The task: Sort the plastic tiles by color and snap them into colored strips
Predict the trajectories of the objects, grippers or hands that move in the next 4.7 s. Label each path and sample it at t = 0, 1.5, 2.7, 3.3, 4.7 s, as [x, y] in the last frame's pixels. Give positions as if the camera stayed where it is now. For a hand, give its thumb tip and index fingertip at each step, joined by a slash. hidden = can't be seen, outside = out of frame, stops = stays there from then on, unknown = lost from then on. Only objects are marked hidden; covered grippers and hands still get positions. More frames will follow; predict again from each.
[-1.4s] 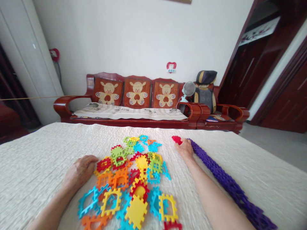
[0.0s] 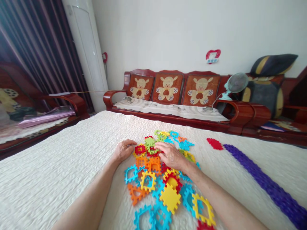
pile of colorful plastic tiles: [164, 176] [164, 176] [172, 203] [171, 178] [166, 165]
left hand: [131, 147]/[137, 145] [146, 144]/[148, 142] outside/[150, 216] outside/[192, 212] [144, 145]/[142, 141]
right hand: [162, 154]/[154, 150] [178, 154]/[174, 153] outside outside/[190, 218] [202, 158]/[199, 153]

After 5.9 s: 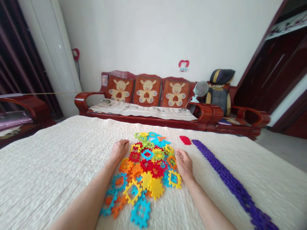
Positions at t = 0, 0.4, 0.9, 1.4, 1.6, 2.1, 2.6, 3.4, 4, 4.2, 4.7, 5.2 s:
red plastic tile: [157, 170] [157, 170] [157, 170] [188, 155] [187, 156] [186, 154] [189, 143] stops
red plastic tile: hidden hidden hidden hidden hidden hidden hidden [159, 149] [158, 149] [158, 149] [179, 144] [176, 147]
right hand: [177, 154]/[176, 151] [172, 157]/[170, 156] [162, 175]/[154, 169] [192, 155]/[187, 148] [187, 154]/[195, 147] [184, 154]/[189, 149] [187, 144]/[191, 141] [186, 143]/[187, 139] [161, 151]/[159, 148] [161, 151]/[158, 146] [180, 145]/[178, 142] [179, 152]/[174, 142]

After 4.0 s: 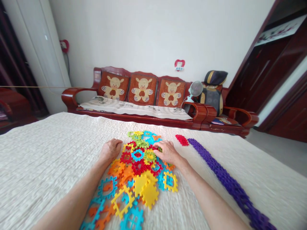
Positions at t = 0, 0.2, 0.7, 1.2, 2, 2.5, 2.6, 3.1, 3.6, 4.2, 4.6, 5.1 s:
red plastic tile: [153, 148] [153, 148] [174, 143] [171, 145] [178, 152] [183, 144] stops
red plastic tile: [155, 168] [155, 168] [155, 168] [155, 168] [155, 168] [155, 168] [155, 168] [155, 168] [155, 168] [155, 169] [162, 154] [179, 154]
right hand: [156, 151]/[154, 148] [156, 151]/[153, 145] [176, 144]/[174, 141] [175, 151]/[170, 140] [176, 157]/[176, 147] [181, 149]/[183, 142] [183, 145]/[187, 139] [182, 145]/[187, 141] [179, 143]/[179, 138] [158, 165]/[160, 162] [163, 151]/[165, 152] [181, 160]/[182, 157]

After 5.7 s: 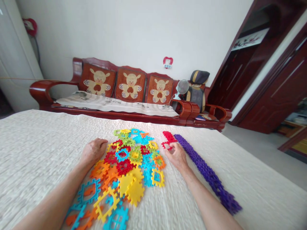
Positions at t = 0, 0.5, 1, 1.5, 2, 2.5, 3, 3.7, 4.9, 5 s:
red plastic tile: [167, 146] [173, 142] [172, 143] [173, 143] [172, 142] [172, 142] [172, 142] [172, 142] [172, 142] hidden
red plastic tile: [145, 149] [145, 149] [145, 149] [145, 149] [145, 149] [144, 150] [143, 150] [143, 149] [153, 146] [160, 144]
left hand: [105, 143]/[108, 143] [105, 143]/[108, 142] [105, 143]/[108, 143] [105, 143]/[108, 142] [105, 143]/[108, 143] [105, 143]/[108, 143] [105, 144]/[108, 143] [103, 149]/[108, 146] stops
right hand: [166, 150]/[170, 147] [173, 144]/[176, 142] [171, 144]/[175, 143] [171, 143]/[175, 141] [149, 151]/[145, 152] [149, 151]/[148, 154] [148, 154]/[145, 152] [148, 153]/[145, 152] [154, 145]/[149, 147] [161, 143]/[157, 143]

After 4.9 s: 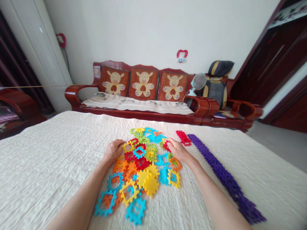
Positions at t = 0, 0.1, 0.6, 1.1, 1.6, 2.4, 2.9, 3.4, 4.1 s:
red plastic tile: [167, 146] [173, 144] [179, 150] [179, 150] [180, 151] [188, 144] stops
right hand: [167, 145]/[162, 146] [175, 143]/[170, 142] [182, 147]/[182, 146] [181, 155]/[179, 146] [179, 154]/[180, 146] [186, 145]/[191, 142] [185, 144]/[190, 142] [160, 148]/[156, 146] [143, 147]/[146, 148]

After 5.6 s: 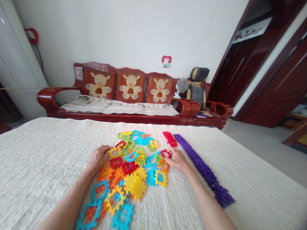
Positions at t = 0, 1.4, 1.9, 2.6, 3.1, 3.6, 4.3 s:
red plastic tile: [166, 154] [176, 146] [171, 144] [173, 145] stops
red plastic tile: [120, 145] [120, 145] [120, 145] [120, 145] [120, 145] [120, 146] [171, 149]
right hand: [166, 158]/[167, 152] [175, 148]/[178, 145] [172, 147]/[171, 144] [165, 151]/[163, 151] [149, 148]/[146, 147] [123, 149]/[121, 149] [171, 153]/[169, 150]

